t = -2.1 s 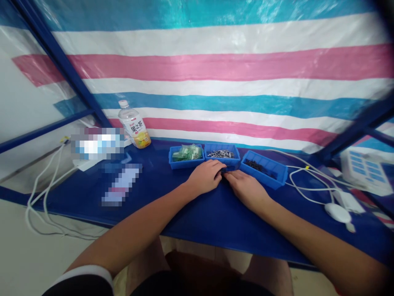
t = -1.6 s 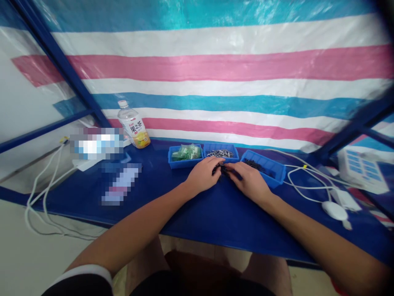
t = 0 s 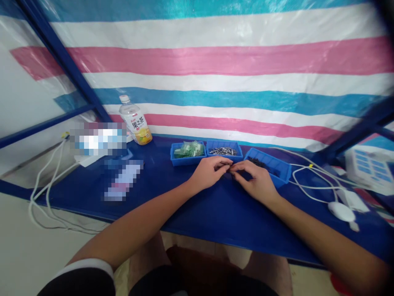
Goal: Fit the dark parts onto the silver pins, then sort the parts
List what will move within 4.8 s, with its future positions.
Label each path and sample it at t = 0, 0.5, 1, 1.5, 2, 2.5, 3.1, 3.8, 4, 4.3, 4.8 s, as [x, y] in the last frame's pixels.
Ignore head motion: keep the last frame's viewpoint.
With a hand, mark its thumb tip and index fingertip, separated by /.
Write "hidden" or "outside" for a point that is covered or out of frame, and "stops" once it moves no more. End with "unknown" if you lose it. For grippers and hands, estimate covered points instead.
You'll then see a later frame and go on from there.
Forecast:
left hand: [228, 168]/[234, 164] [226, 172]/[229, 169] [226, 169]/[232, 165] [231, 172]/[233, 163] [232, 169]/[233, 162] [231, 171]/[235, 167] [225, 169]/[229, 167] [224, 173]/[228, 171] [223, 171]/[228, 168] [224, 170]/[228, 167] [229, 171]/[232, 162]

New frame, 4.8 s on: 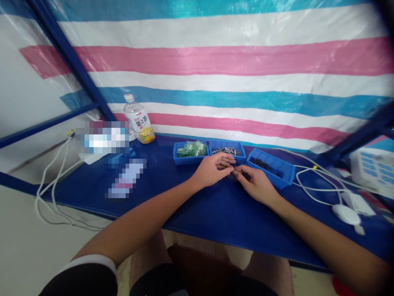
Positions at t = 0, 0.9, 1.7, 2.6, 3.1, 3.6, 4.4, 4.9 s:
small dark part: [235, 171] [246, 164] hidden hidden hidden hidden hidden hidden
left hand: [232, 171]/[235, 162] [227, 176]/[234, 178] [223, 175]/[229, 176] [234, 167]/[239, 163] [234, 167]/[237, 162] [233, 167]/[236, 162] [235, 171]/[241, 165] [230, 168]/[232, 163]
right hand: [234, 173]/[234, 178] [247, 159]/[242, 168] [236, 173]/[235, 177] [235, 175]/[236, 174] [237, 173]/[237, 170] [236, 175]/[234, 173] [239, 171]/[237, 169] [239, 170]/[237, 167]

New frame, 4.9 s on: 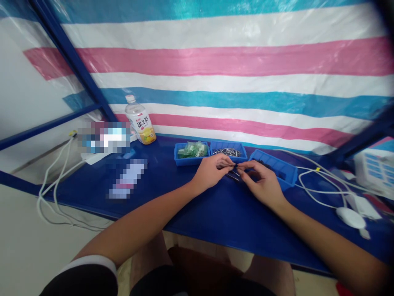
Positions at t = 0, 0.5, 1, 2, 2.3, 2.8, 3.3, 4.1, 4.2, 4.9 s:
small dark part: [237, 168] [239, 169] [237, 170] [240, 170] [236, 170] [238, 170] [238, 172] [256, 162] [251, 164] hidden
left hand: [232, 170]/[234, 164] [234, 172]/[237, 170] [235, 172]/[236, 166] [237, 174]/[241, 166] [234, 172]/[234, 169] [236, 173]/[234, 170] [237, 171]/[236, 169] [237, 186]/[239, 176] [236, 187]/[239, 175] [229, 177]/[234, 174]
right hand: [240, 171]/[238, 168] [242, 172]/[238, 170] [240, 175]/[237, 174] [240, 172]/[240, 172] [238, 174]/[236, 172] [239, 172]/[236, 171] [235, 178]/[236, 184] [260, 156]/[251, 171] [253, 159]/[247, 175] [244, 168]/[242, 178]

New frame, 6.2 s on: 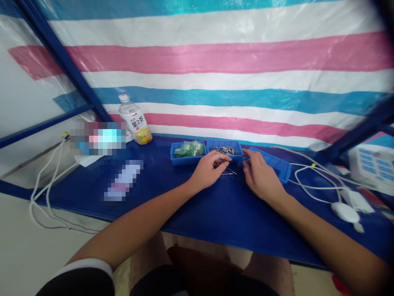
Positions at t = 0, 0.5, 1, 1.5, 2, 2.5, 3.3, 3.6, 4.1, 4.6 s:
silver pin: [230, 160] [231, 164] [233, 166] [233, 167] [231, 167] [233, 169] [232, 168] [230, 166] [229, 169] [232, 169]
left hand: [228, 163]/[232, 161] [231, 166]/[233, 164] [233, 169]/[234, 160] [232, 170]/[236, 165] [230, 172]/[229, 166] [233, 173]/[232, 166] [231, 171]/[235, 164] [229, 169]/[229, 164] [227, 173]/[229, 166] [232, 169]/[232, 164]
right hand: [244, 164]/[240, 150] [233, 174]/[234, 168] [235, 174]/[234, 163] [235, 172]/[234, 171] [234, 171]/[233, 165] [233, 175]/[235, 173] [234, 173]/[231, 171] [235, 172]/[232, 168] [233, 174]/[230, 171] [232, 173]/[231, 176]

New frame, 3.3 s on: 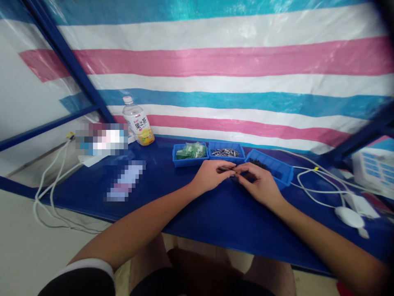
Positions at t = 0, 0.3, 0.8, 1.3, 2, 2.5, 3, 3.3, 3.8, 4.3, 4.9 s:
left hand: [233, 173]/[237, 166] [231, 171]/[231, 166] [229, 175]/[231, 168] [234, 171]/[234, 166] [230, 166]/[233, 165] [229, 166]/[233, 166] [229, 167]/[233, 168] [229, 168]/[232, 168] [230, 169]/[231, 169] [235, 172]/[239, 172] [232, 169]/[234, 168]
right hand: [236, 175]/[233, 173] [237, 174]/[234, 170] [235, 176]/[232, 173] [234, 176]/[233, 178] [238, 172]/[236, 177] [234, 178]/[228, 175] [235, 177]/[229, 173] [233, 178]/[229, 177] [238, 173]/[241, 169] [235, 178]/[244, 175] [238, 174]/[240, 168]

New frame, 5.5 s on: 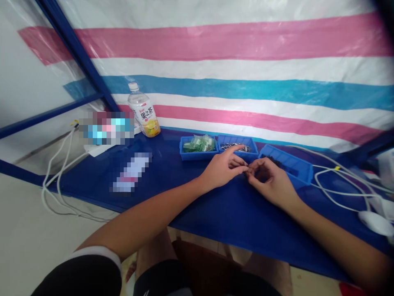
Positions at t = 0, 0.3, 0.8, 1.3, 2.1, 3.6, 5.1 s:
left hand: [247, 170]/[248, 148] [247, 166]/[251, 158] [247, 167]/[253, 161] [244, 167]/[237, 162] [248, 166]/[240, 159] [237, 166]/[243, 165] [247, 170]/[248, 159]
right hand: [247, 174]/[250, 169] [252, 170]/[251, 161] [251, 170]/[250, 168] [251, 170]/[247, 166] [245, 173]/[241, 173] [247, 172]/[242, 170] [247, 172]/[249, 166]

